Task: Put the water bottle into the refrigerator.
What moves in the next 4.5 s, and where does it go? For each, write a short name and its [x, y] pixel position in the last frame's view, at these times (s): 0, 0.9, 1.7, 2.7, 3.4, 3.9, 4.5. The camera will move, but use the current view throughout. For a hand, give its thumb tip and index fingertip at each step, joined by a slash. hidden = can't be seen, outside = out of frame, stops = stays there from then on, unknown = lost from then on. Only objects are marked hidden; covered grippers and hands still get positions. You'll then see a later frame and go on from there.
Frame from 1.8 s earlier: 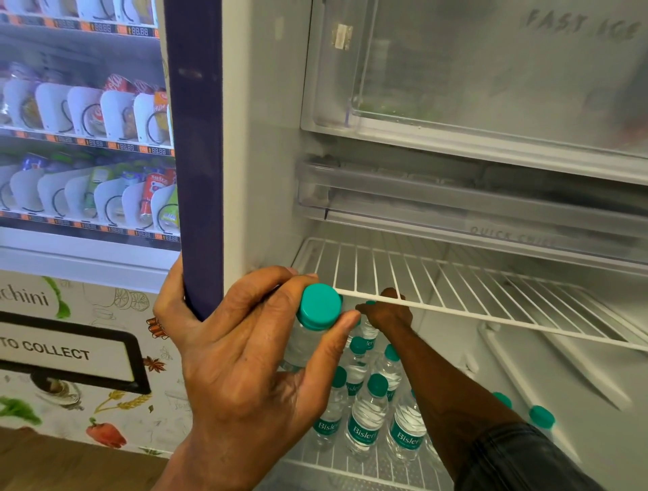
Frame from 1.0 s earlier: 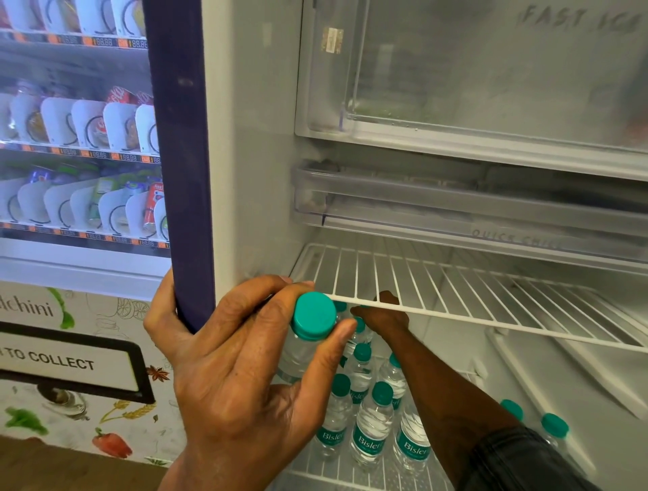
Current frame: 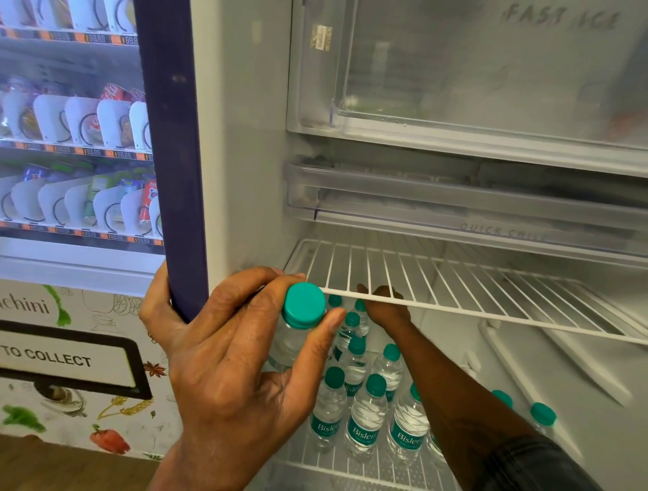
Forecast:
small water bottle with teal cap: [292, 335] [292, 352] [391, 385] [394, 318] [376, 337] stops
left hand: [330, 303]/[294, 284] [332, 320]/[301, 290] [241, 306]/[240, 258] [233, 315]/[259, 268] [235, 318]/[259, 270] [241, 311]/[259, 271] [236, 310]/[256, 272]
right hand: [359, 285]/[372, 305] [279, 389]/[299, 315] [396, 328]/[382, 342] [394, 284]/[406, 281] [365, 314]/[383, 315] [365, 317]/[384, 320] [369, 318]/[386, 321]

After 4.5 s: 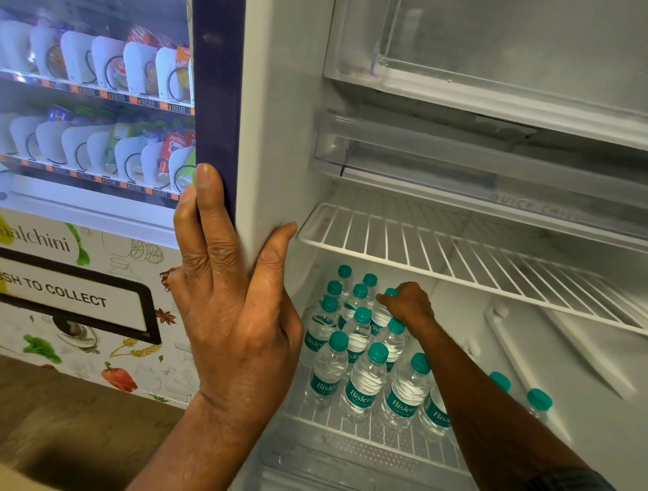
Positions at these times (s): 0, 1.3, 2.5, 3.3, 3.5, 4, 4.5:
right hand: [376, 292]/[393, 297] [373, 293]/[390, 296] [374, 287]/[389, 296] [369, 282]/[388, 278] [363, 278]/[378, 272] [336, 302]/[341, 292] [329, 306]/[334, 293]

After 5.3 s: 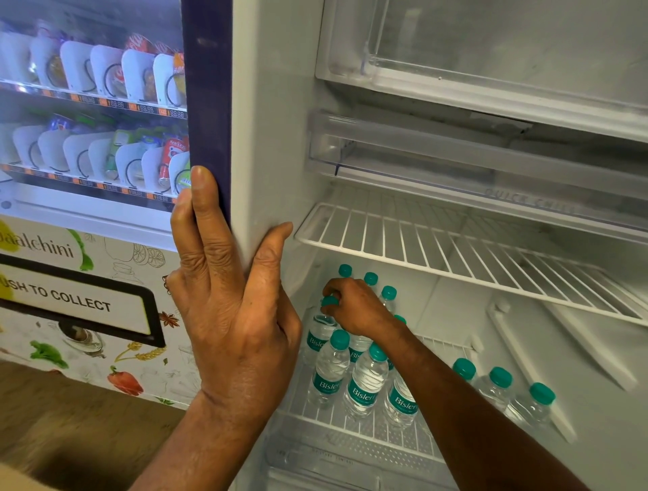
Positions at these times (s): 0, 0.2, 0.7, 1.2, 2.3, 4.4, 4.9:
left hand: [255, 252]/[273, 220] [258, 251]/[273, 219] [258, 252]/[273, 220] [250, 259]/[275, 219] outside/[170, 488] outside unknown
right hand: [321, 306]/[323, 292] [317, 303]/[323, 293] [311, 308]/[321, 294] [322, 283]/[332, 267] outside/[272, 486] outside outside

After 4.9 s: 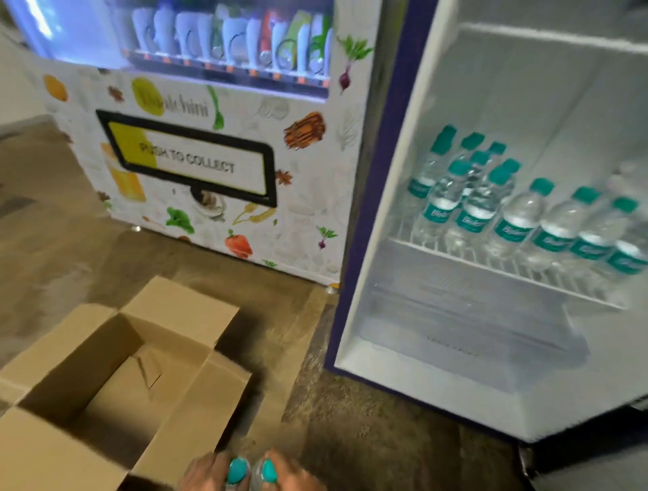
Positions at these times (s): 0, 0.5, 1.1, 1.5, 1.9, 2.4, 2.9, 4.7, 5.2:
small water bottle with teal cap: [265, 478] [578, 332] hidden hidden hidden outside outside [609, 92] [609, 89]
small water bottle with teal cap: [277, 455] [384, 351] [512, 59] [500, 21] [507, 26] [499, 32] [487, 59] hidden hidden
right hand: [278, 472]/[270, 430] [438, 341]/[437, 313] outside outside outside outside [583, 120]/[582, 115] [505, 152]/[500, 148] [503, 149]/[499, 146]

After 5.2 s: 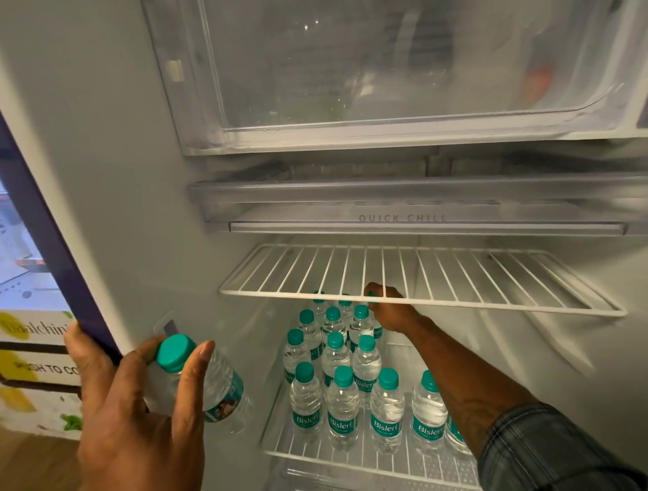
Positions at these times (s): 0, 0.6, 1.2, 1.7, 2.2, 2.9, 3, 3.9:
small water bottle with teal cap: hidden [210, 383] [209, 383] [209, 383] [208, 385] [184, 430] [180, 452] [404, 354]
right hand: [371, 305]/[367, 302] [362, 303]/[361, 304] [365, 307]/[363, 297] [370, 310]/[366, 292] [374, 304]/[372, 282] [273, 468]/[287, 375] outside/[252, 402] [395, 311]/[388, 326]

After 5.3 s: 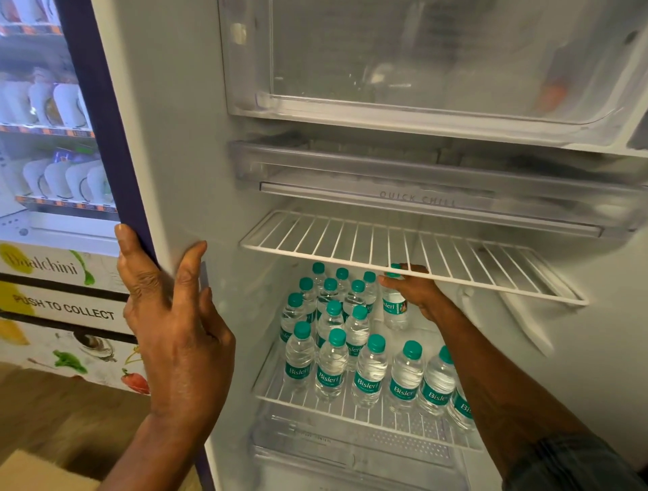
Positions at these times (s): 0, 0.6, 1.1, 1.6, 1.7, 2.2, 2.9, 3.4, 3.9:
small water bottle with teal cap: [395, 299] [378, 312] [377, 314] [377, 315] [377, 314] [375, 313] [375, 313] hidden hidden
left hand: [200, 294]/[201, 249] [204, 297]/[202, 251] [206, 294]/[202, 250] [206, 294]/[202, 249] [206, 294]/[201, 248] [204, 294]/[203, 250] [91, 447]/[85, 395] outside outside
right hand: [379, 279]/[384, 276] [373, 299]/[379, 285] [371, 304]/[378, 288] [371, 305]/[379, 288] [370, 304]/[379, 287] [380, 284]/[391, 274] [229, 434]/[223, 424] outside outside

